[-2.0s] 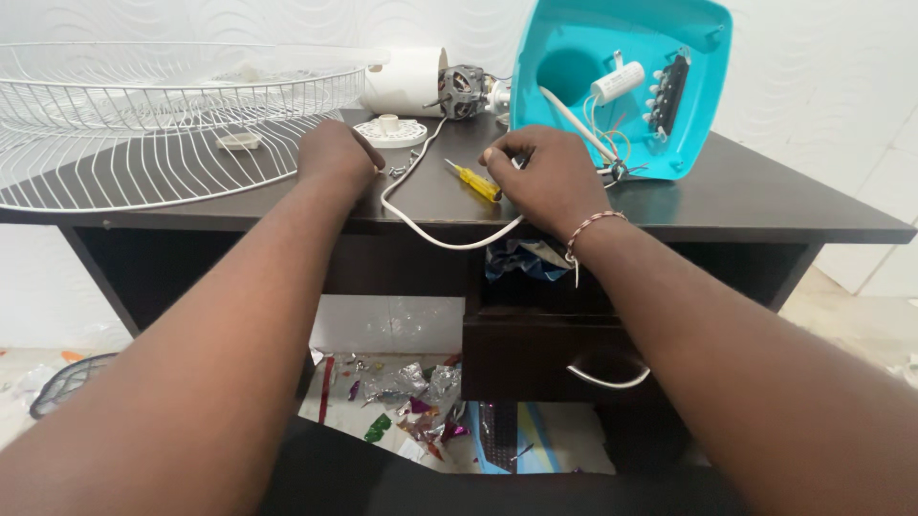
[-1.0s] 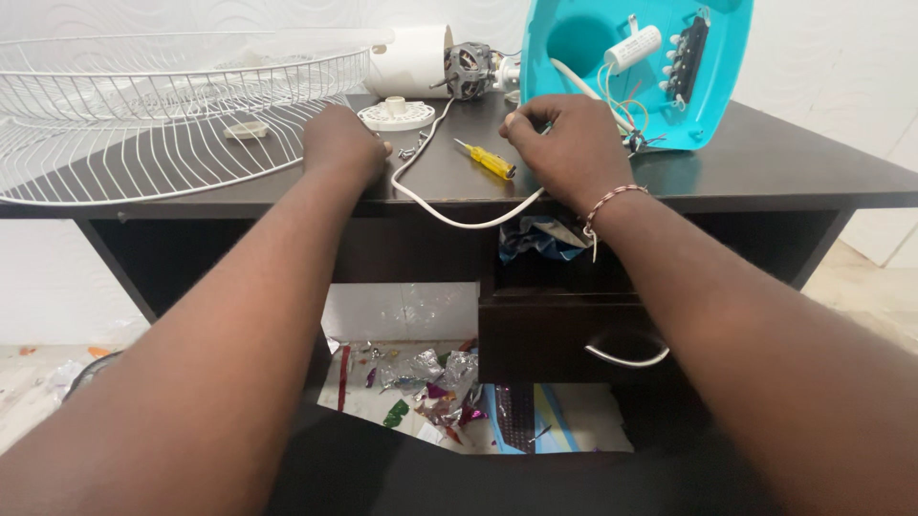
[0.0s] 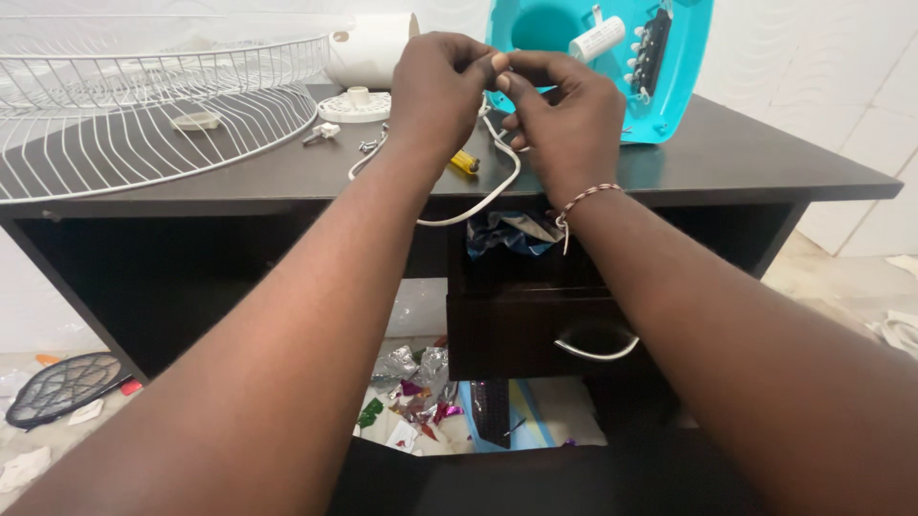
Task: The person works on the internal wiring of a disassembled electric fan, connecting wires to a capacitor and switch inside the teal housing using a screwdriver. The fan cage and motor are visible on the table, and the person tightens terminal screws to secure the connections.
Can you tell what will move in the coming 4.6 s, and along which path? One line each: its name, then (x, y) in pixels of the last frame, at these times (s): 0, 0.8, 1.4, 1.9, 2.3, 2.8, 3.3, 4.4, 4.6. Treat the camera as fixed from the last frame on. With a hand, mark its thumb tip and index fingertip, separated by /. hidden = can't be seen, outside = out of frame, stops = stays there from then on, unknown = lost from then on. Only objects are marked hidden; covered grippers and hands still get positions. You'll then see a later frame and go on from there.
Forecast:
small metal screw: (503, 70) (592, 80) (644, 86) (636, 86) stops
left hand: (500, 57)/(495, 63) (669, 86)/(654, 56) (638, 116)/(627, 70) (629, 107)/(612, 60) (634, 110)/(621, 61) (630, 118)/(629, 34) (627, 116)/(638, 64) stops
right hand: (504, 76)/(504, 62) (681, 64)/(686, 64) (659, 82)/(653, 89) (651, 86)/(647, 91) (649, 90)/(649, 92) (643, 91)/(650, 85) (644, 91)/(648, 86) (641, 91)/(639, 96) (639, 90)/(636, 102)

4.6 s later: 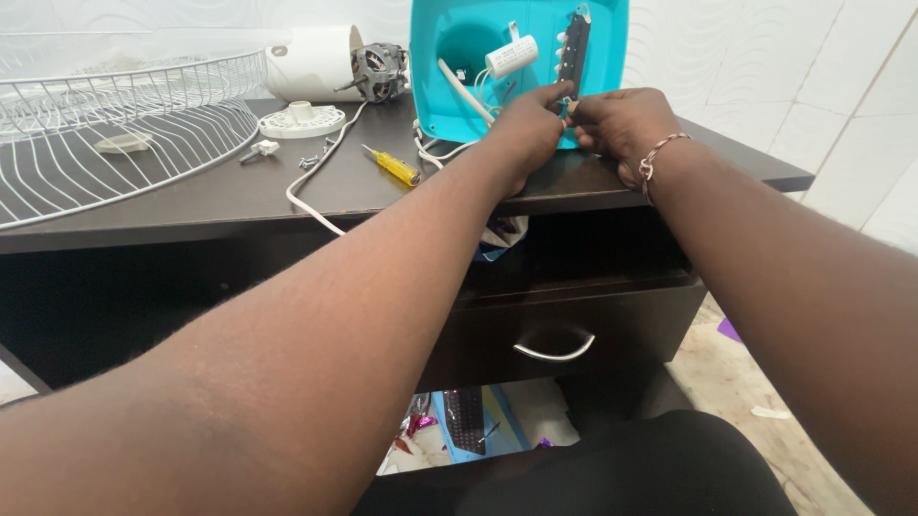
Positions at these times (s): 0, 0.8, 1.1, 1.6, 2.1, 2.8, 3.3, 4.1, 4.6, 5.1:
yellow screwdriver: (393, 166) (393, 166) (393, 166) (393, 166) (393, 166) (393, 166) (393, 161) (481, 35) (641, 75) (629, 107)
left hand: (565, 123)/(572, 85) (558, 118)/(571, 88) (554, 117)/(571, 93) (552, 124)/(570, 97) (562, 126)/(559, 112) (558, 140)/(559, 114) (549, 140)/(557, 118) (549, 135)/(569, 117) (538, 131)/(572, 99) (540, 132)/(574, 96)
right hand: (574, 103)/(574, 113) (572, 105)/(574, 116) (572, 108)/(572, 117) (575, 109)/(572, 113) (519, 79)/(525, 70) (414, 190)/(400, 158) (423, 187)/(393, 150) (525, 21)/(516, 36) (647, 70)/(653, 60) (619, 91)/(617, 101)

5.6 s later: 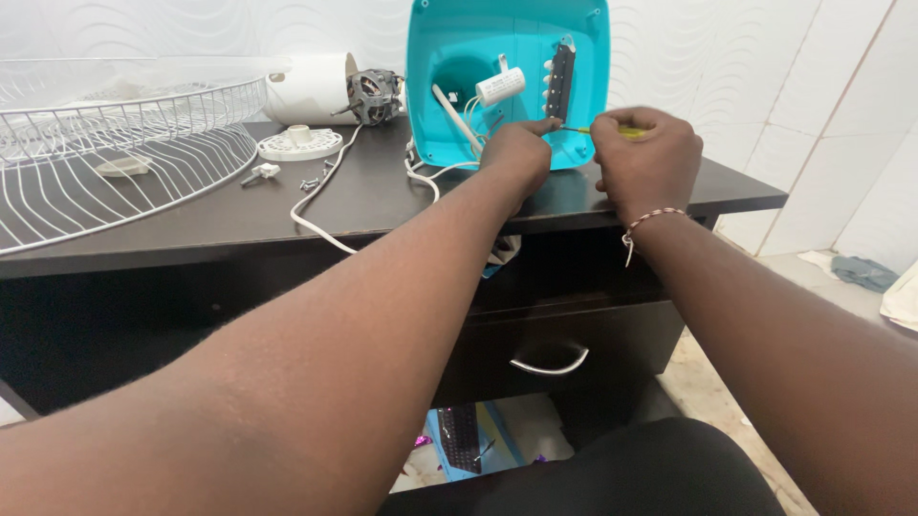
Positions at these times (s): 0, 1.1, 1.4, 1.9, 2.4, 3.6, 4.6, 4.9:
yellow screwdriver: (614, 132) (607, 140) (606, 139) (605, 138) (613, 132) (594, 136) (594, 125) (594, 127)
left hand: (529, 157)/(561, 121) (532, 151)/(547, 125) (530, 148)/(533, 120) (539, 155)/(531, 109) (566, 168)/(546, 129) (562, 174)/(544, 105) stops
right hand: (601, 120)/(598, 125) (597, 128)/(604, 133) (599, 125)/(611, 132) (599, 129)/(618, 128) (603, 117)/(619, 125) (602, 125)/(614, 148) (603, 122)/(622, 126) (604, 113)/(630, 136)

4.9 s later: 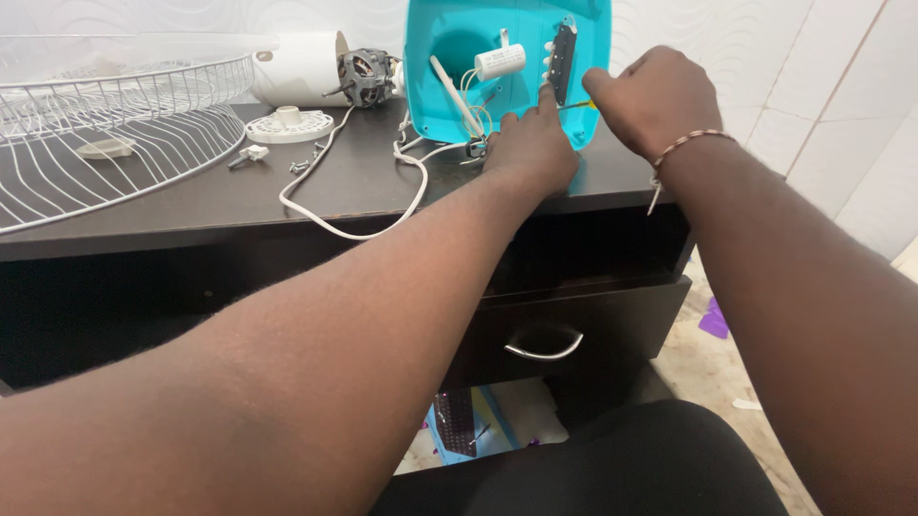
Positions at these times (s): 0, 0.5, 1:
left hand: (559, 152)/(536, 83) (565, 153)/(542, 110) (563, 153)/(544, 113)

